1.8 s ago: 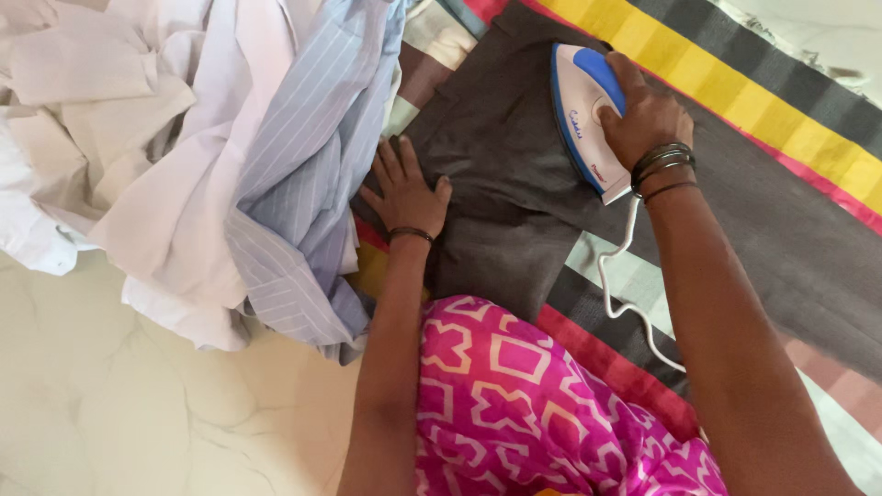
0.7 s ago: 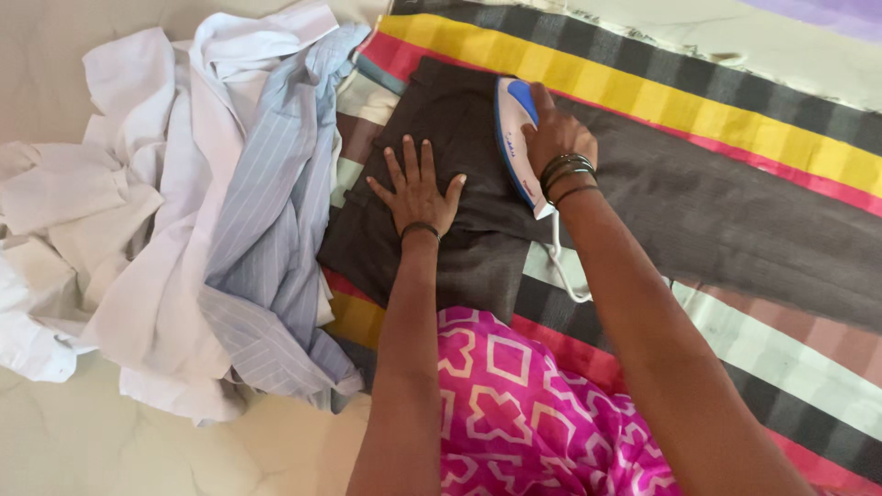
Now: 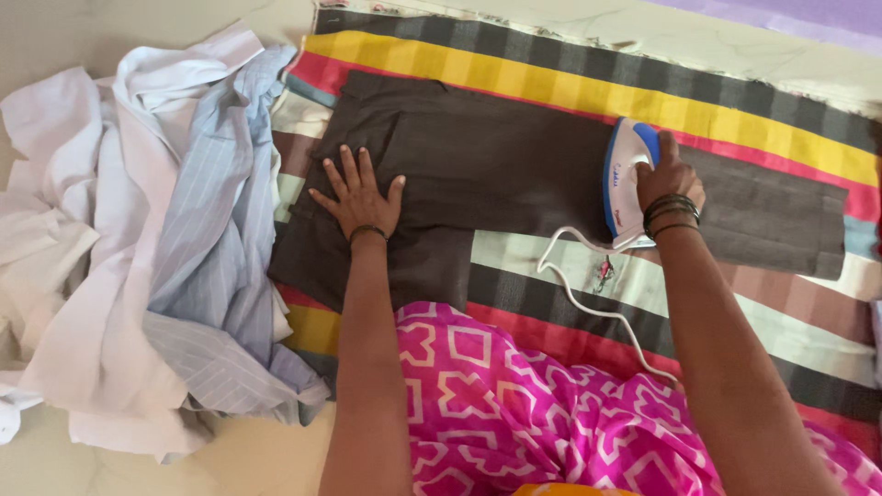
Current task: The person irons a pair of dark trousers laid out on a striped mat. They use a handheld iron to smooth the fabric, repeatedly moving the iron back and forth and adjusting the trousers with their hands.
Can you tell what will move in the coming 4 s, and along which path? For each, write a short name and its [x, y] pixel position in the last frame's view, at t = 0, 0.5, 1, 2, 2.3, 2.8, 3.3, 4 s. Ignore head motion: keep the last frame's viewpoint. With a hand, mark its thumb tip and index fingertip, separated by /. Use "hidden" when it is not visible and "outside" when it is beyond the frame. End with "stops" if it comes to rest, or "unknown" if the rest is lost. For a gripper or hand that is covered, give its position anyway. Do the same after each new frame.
blue and white iron: [633, 180] [740, 208] [797, 229] [820, 311] [822, 268] [776, 263] [686, 241] [541, 210]
left hand: [402, 179]/[359, 150] [398, 180]/[358, 152] [390, 182]/[351, 154] [461, 278]/[432, 226] [449, 273]/[428, 220] [447, 273]/[432, 233] [453, 269]/[429, 240] [460, 253]/[432, 234]
right hand: [638, 166]/[664, 133] [749, 194]/[781, 171] [815, 219]/[846, 198] [834, 302]/[878, 298] [834, 276]/[873, 256] [813, 266]/[805, 254] [706, 244]/[704, 235] [536, 210]/[537, 191]

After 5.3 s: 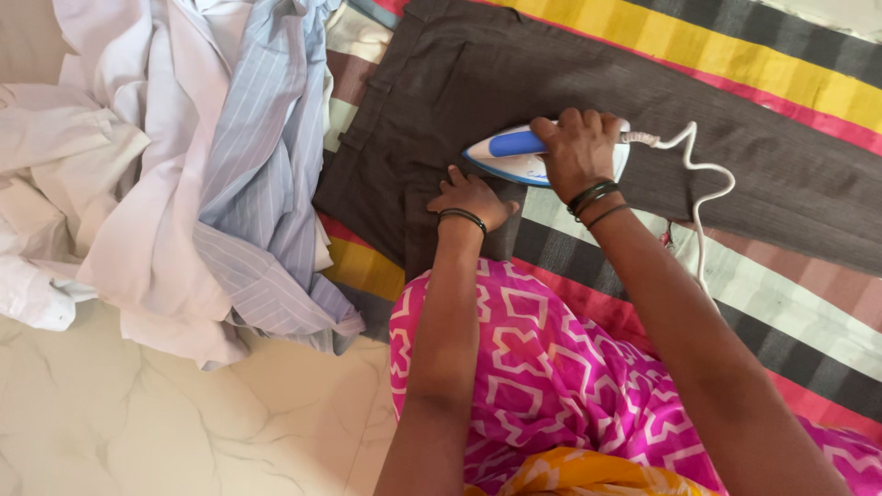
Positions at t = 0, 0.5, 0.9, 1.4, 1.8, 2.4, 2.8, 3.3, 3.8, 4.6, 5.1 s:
blue and white iron: [535, 153] [561, 145] [591, 149] [579, 104] [562, 77] [502, 109] [534, 56] [489, 32] [472, 31] [434, 59] [415, 67]
left hand: [517, 206]/[468, 172] [515, 206]/[467, 173] [513, 199]/[477, 156] [527, 205]/[483, 170] [531, 202]/[484, 167] [529, 198]/[483, 164] [530, 192]/[482, 164] [531, 192]/[481, 169] [531, 190]/[480, 168] [530, 184]/[484, 167] [526, 183]/[486, 168]
right hand: [545, 141]/[539, 133] [566, 137]/[581, 120] [600, 144]/[619, 113] [579, 96]/[598, 63] [563, 62]/[583, 39] [501, 103]/[513, 79] [532, 48]/[548, 17] [485, 16]/outside [465, 8]/outside [428, 42]/[438, 15] [410, 56]/[417, 28]

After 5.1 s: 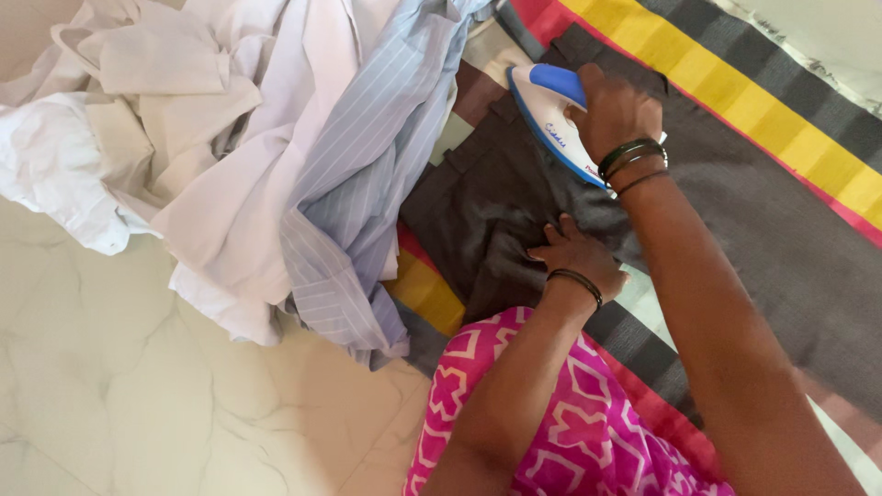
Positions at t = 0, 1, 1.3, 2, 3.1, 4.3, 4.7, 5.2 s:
blue and white iron: [565, 121] [509, 156] [556, 177] [786, 352] [796, 267] outside outside outside
left hand: [625, 277]/[584, 240] [628, 278]/[595, 225] [616, 290]/[581, 239] [611, 255]/[584, 229] [613, 257]/[608, 199] [594, 260]/[588, 201] [584, 273]/[580, 215] [569, 320]/[570, 252]
right hand: [566, 109]/[586, 86] [508, 155]/[519, 132] [556, 173]/[569, 150] [751, 306]/[780, 291] [769, 250]/[806, 200] outside outside outside

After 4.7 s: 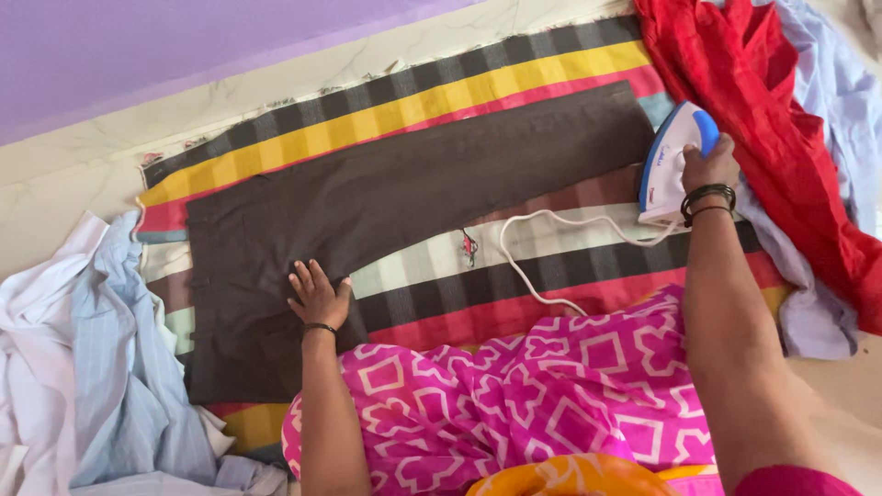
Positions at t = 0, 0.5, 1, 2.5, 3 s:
blue and white iron: [678, 163] [746, 212] [783, 304] [729, 367] [729, 367]
left hand: [351, 281]/[309, 259] [361, 317]/[315, 287] [367, 319]/[339, 294] [350, 309]/[320, 288] [210, 323]/[224, 339]
right hand: [687, 145]/[721, 131] [724, 206]/[754, 191] [719, 260]/[743, 249] [781, 378]/[769, 373] [700, 355]/[694, 346]

